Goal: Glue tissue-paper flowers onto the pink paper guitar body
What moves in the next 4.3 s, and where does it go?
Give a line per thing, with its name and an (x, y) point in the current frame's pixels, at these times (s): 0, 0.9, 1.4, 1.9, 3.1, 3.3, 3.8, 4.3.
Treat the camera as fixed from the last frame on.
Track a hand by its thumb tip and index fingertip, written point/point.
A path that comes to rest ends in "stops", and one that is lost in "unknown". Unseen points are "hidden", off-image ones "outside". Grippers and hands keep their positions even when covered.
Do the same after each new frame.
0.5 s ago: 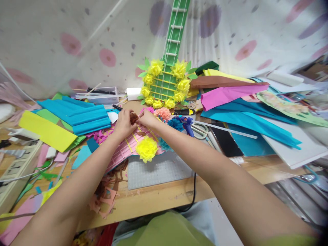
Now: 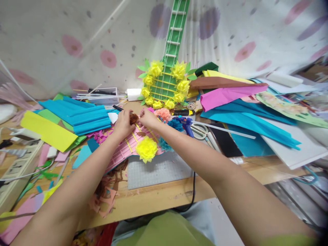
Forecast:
blue hot glue gun: (186, 123) (186, 123) (186, 123) (188, 124) (156, 111) (153, 113) stops
small brown paper petal: hidden (141, 135) (142, 134) (141, 133) (142, 130) (141, 129) (140, 127) (137, 128)
left hand: (132, 124)/(133, 113) (135, 127)/(134, 128) (139, 135)/(140, 132) (139, 134)/(140, 130) (144, 133)/(137, 125) (146, 133)/(137, 126) (145, 131)/(132, 124) (140, 128)/(129, 125)
right hand: (139, 123)/(139, 118) (174, 133)/(177, 135) (191, 135)/(196, 138) (183, 129)/(185, 126) (147, 127)/(152, 116) (145, 130)/(149, 119) (146, 130)/(150, 121) (146, 126)/(150, 118)

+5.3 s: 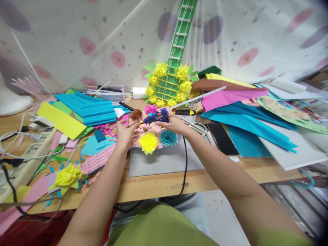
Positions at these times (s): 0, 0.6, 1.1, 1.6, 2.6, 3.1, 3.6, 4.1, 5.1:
blue hot glue gun: (158, 117) (157, 116) (157, 115) (155, 114) (196, 112) (193, 112) (190, 116) (188, 121) (188, 121)
small brown paper petal: (138, 122) (138, 121) (138, 121) (138, 122) (133, 119) (128, 121) (127, 122) (131, 122) (129, 119)
left hand: (139, 123)/(127, 121) (139, 123)/(127, 121) (140, 123)/(128, 121) (140, 124)/(128, 121) (136, 121)/(125, 119) (131, 122)/(121, 120) (131, 122)/(120, 121) (132, 122)/(124, 122) (128, 119)/(120, 119)
right hand: (154, 123)/(160, 126) (153, 123)/(156, 123) (152, 122)/(155, 121) (151, 120)/(153, 118) (191, 111)/(190, 114) (188, 115)/(188, 114) (185, 118)/(187, 118) (187, 131)/(192, 128) (131, 117)/(134, 117)

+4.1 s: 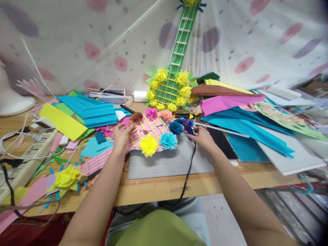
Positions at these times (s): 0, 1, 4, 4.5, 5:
left hand: (133, 125)/(125, 124) (129, 121)/(122, 122) (141, 118)/(137, 110) (140, 120)/(140, 108) (139, 119)/(139, 107)
right hand: (187, 134)/(192, 131) (132, 120)/(135, 120) unknown

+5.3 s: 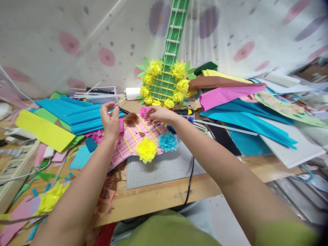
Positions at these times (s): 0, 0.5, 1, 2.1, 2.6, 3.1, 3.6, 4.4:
blue hot glue gun: (188, 120) (188, 120) (188, 120) (188, 120) (188, 120) (188, 120) (193, 115) (199, 110)
small brown paper petal: (142, 134) (141, 134) (141, 133) (140, 130) (138, 129) (131, 129) (128, 129) (128, 131)
left hand: (118, 109)/(115, 105) (142, 137)/(144, 130) (141, 135)/(142, 132) (145, 133)/(136, 128) (140, 128)/(131, 127) (137, 131)/(127, 125) (134, 131)/(125, 125) (136, 134)/(126, 129)
right hand: (147, 120)/(147, 115) (172, 124)/(173, 127) (194, 136)/(195, 137) (145, 130)/(143, 124) (147, 130)/(146, 124) (147, 130)/(143, 124) (176, 129)/(176, 126) (194, 112)/(194, 115)

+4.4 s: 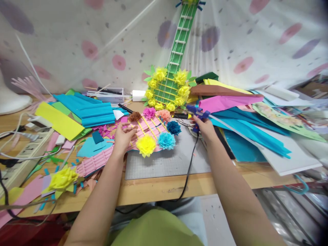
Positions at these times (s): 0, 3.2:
blue hot glue gun: (197, 113) (188, 125)
left hand: (138, 129)/(130, 125) (134, 123)/(127, 121)
right hand: (192, 115)/(192, 118) (162, 130)/(165, 132)

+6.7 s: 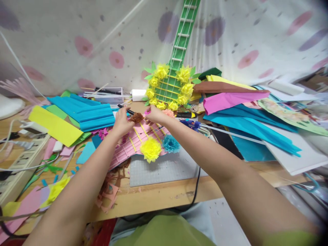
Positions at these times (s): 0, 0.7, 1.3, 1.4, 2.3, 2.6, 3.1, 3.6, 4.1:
blue hot glue gun: (193, 124) (193, 124) (193, 124) (193, 124) (194, 126) (194, 126) (202, 119) (172, 122) (164, 126)
left hand: (131, 122)/(130, 109) (149, 132)/(148, 128) (145, 131)/(146, 123) (146, 132)/(146, 123) (149, 132)/(146, 123) (151, 131)/(146, 123) (149, 129)/(140, 123) (144, 132)/(134, 127) (145, 132)/(133, 128)
right hand: (143, 118)/(144, 113) (180, 129)/(182, 134) (196, 137)/(198, 140) (197, 138)/(199, 141) (195, 131)/(199, 130) (189, 130)/(193, 132) (195, 121)/(196, 123) (168, 127)/(171, 132) (159, 132)/(162, 133)

